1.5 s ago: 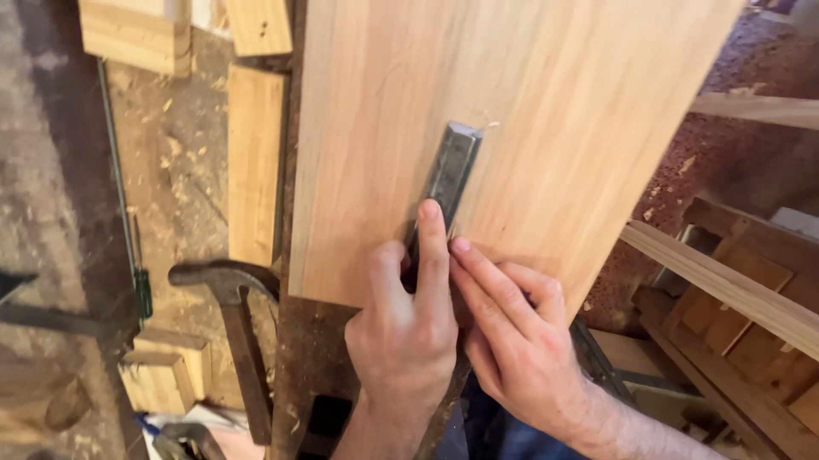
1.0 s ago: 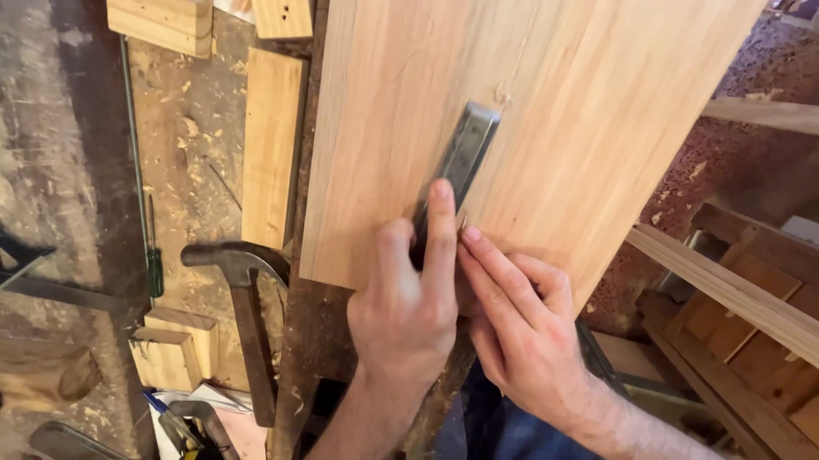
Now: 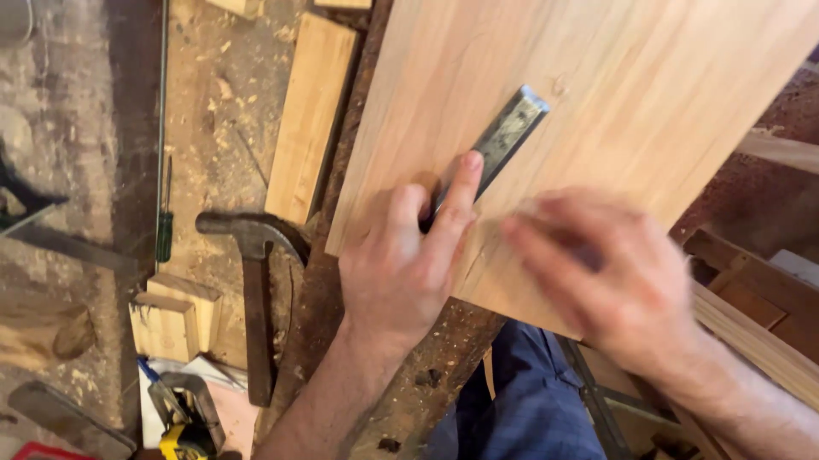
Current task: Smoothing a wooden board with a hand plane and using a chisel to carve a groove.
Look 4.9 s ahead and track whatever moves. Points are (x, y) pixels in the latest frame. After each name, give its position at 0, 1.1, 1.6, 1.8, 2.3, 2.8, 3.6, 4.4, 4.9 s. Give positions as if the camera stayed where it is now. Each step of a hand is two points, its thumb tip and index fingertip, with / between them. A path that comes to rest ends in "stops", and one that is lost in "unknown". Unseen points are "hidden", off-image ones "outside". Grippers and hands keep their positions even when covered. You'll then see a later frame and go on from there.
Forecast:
steel chisel: (484, 158) (493, 181) (525, 131) (524, 131) (529, 132) (543, 136) (548, 102) (592, 47) (595, 74)
left hand: (477, 206)/(473, 161) (490, 233)/(482, 182) (512, 191)/(517, 141) (508, 197)/(513, 147) (523, 192)/(521, 149) (549, 202)/(532, 148) (517, 165)/(543, 111) (580, 105)/(588, 47) (586, 142)/(595, 77)
right hand: (525, 243)/(515, 215) (537, 351)/(510, 317) (537, 215)/(536, 140) (548, 204)/(537, 137) (554, 194)/(542, 133) (562, 199)/(558, 129) (583, 178)/(571, 108) (577, 176)/(598, 103) (609, 181)/(622, 102)

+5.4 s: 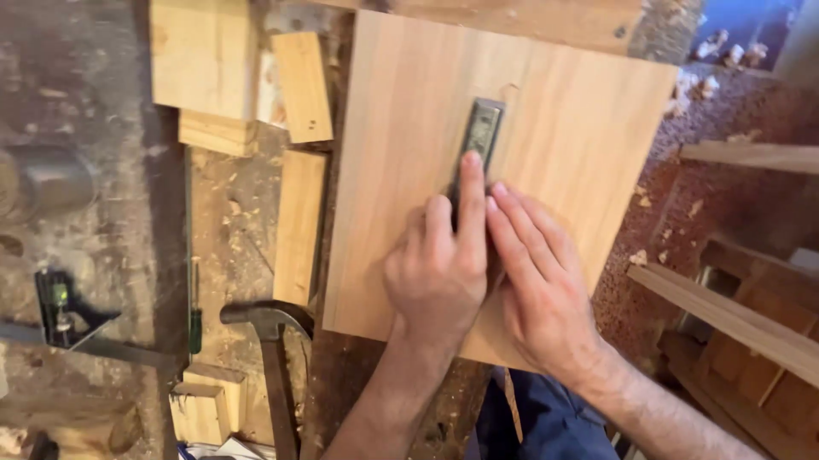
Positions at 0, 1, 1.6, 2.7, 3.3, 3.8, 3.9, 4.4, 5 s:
steel chisel: (476, 153) (477, 162) (472, 143) (457, 170) (461, 163) (463, 168) (463, 165) (478, 64) (433, 192)
left hand: (458, 224)/(450, 193) (477, 198)/(469, 164) (491, 184)/(474, 144) (462, 205)/(450, 168) (475, 206)/(452, 168) (478, 211)/(456, 168) (469, 210)/(454, 165) (496, 117)/(462, 68) (441, 230)/(395, 197)
right hand: (512, 259)/(491, 208) (496, 198)/(482, 152) (489, 188)/(482, 134) (483, 217)/(473, 156) (482, 220)/(475, 150) (486, 217)/(476, 152) (484, 221)/(477, 152) (476, 222)/(488, 140) (489, 137)/(503, 52)

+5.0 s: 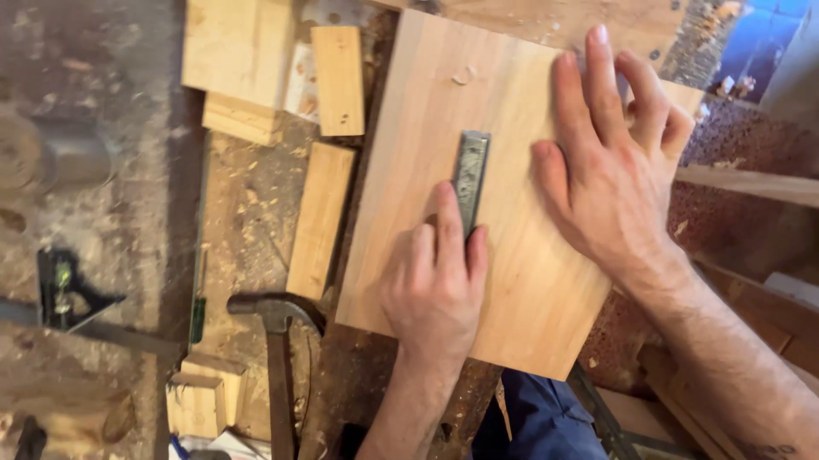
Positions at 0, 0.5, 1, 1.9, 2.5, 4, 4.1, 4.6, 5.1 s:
steel chisel: (468, 188) (261, 219) (233, 238) (219, 253) stops
square wooden board: (509, 198) (509, 198) (509, 198) (509, 198) (509, 198) (509, 198) (509, 198) (509, 198) (458, 244)
black hand plane: hidden (384, 444) (384, 444) (384, 444) (371, 447) (595, 41) (529, 127) (422, 349) (387, 314)
left hand: (483, 223)/(443, 188) (226, 279)/(204, 251) (197, 268)/(185, 255) outside outside (561, 135)/(482, 35) (500, 224)/(414, 137) outside outside/(309, 446)
right hand: (540, 136)/(565, 55) (469, 205)/(504, 96) (506, 181)/(552, 77) (477, 399)/(466, 357) (470, 396)/(461, 353) outside (670, 50)/outside (536, 380)/(546, 286) (550, 418)/(533, 351)

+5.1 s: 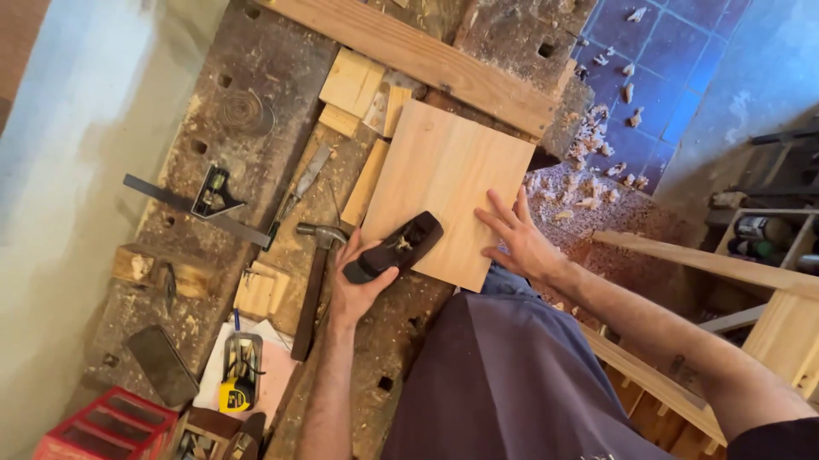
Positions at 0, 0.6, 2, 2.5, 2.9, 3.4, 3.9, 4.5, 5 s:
black hand plane: (394, 249) (443, 293) (440, 201) (433, 181) (433, 173) (383, 233) (406, 233) (413, 242) (433, 204)
left hand: (397, 271)/(377, 242) (445, 322)/(421, 293) (450, 234)/(426, 189) (446, 214)/(423, 168) (425, 220)/(401, 176) (403, 253)/(378, 229) (424, 256)/(398, 219) (423, 260)/(404, 225) (448, 229)/(422, 184)
right hand: (482, 254)/(478, 212) (481, 197)/(471, 164) (471, 166)/(468, 175) (445, 144)/(446, 149) (453, 137)/(454, 142) (398, 203)/(390, 204) (429, 202)/(421, 205) (436, 215)/(427, 210) (454, 171)/(445, 169)

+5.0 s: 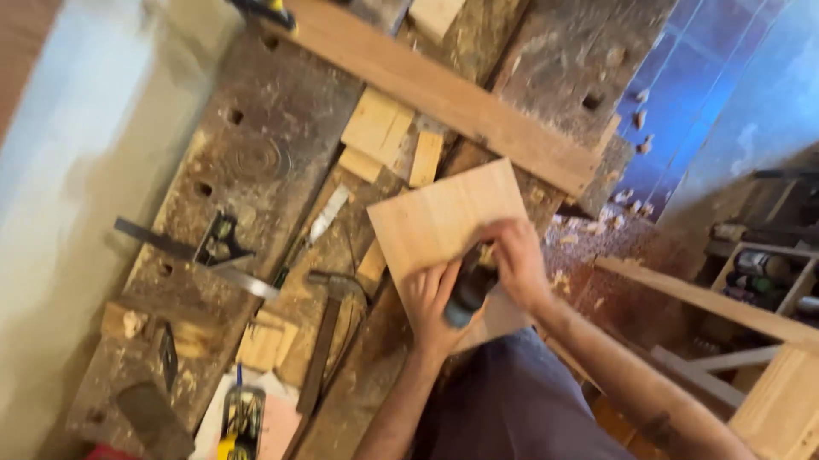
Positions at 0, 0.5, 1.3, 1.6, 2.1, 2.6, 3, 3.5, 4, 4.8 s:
square wooden board: (461, 253) (461, 253) (461, 253) (461, 253) (461, 253) (461, 253) (461, 253) (461, 253) (461, 253) (474, 219)
black hand plane: (472, 284) (496, 219) (465, 350) (508, 218) (492, 320) (472, 363) (477, 364) (486, 305) (499, 231) (483, 326)
left hand: (486, 308)/(459, 259) (506, 256)/(482, 203) (479, 383)/(455, 327) (517, 253)/(489, 209) (493, 345)/(482, 294) (489, 395)/(464, 335) (491, 397)/(466, 342) (499, 340)/(470, 294) (505, 268)/(479, 224) (496, 353)/(462, 323)
right hand: (494, 245)/(485, 242) (521, 177)/(513, 184) (491, 308)/(488, 312) (533, 172)/(540, 172) (522, 269)/(522, 280) (510, 313)/(508, 321) (500, 316)/(502, 314) (510, 260)/(514, 267) (523, 182)/(529, 182) (517, 236)/(502, 211)

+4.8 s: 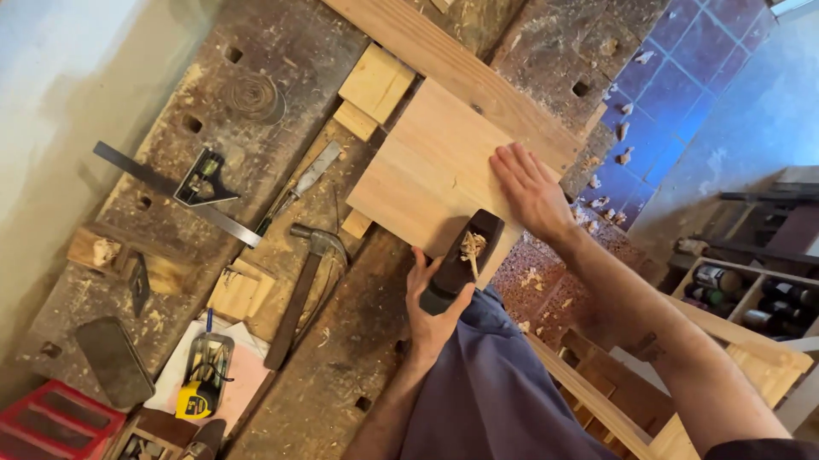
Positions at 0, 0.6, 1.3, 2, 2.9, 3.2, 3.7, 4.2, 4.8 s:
black hand plane: (462, 262) (482, 163) (503, 139) (475, 239) (435, 121) (423, 135) (433, 157) (482, 189) (493, 142)
left hand: (472, 287)/(442, 258) (496, 192)/(469, 145) (513, 164)/(486, 119) (470, 227)/(448, 201) (457, 150)/(417, 117) (434, 169)/(411, 137) (443, 182)/(412, 151) (501, 230)/(466, 182) (514, 175)/(481, 130)
right hand: (502, 186)/(490, 160) (485, 103)/(485, 103) (511, 69)/(512, 86) (466, 169)/(468, 179) (427, 54)/(428, 72) (424, 87)/(417, 81) (439, 103)/(421, 104) (477, 106)/(473, 117) (502, 75)/(499, 94)

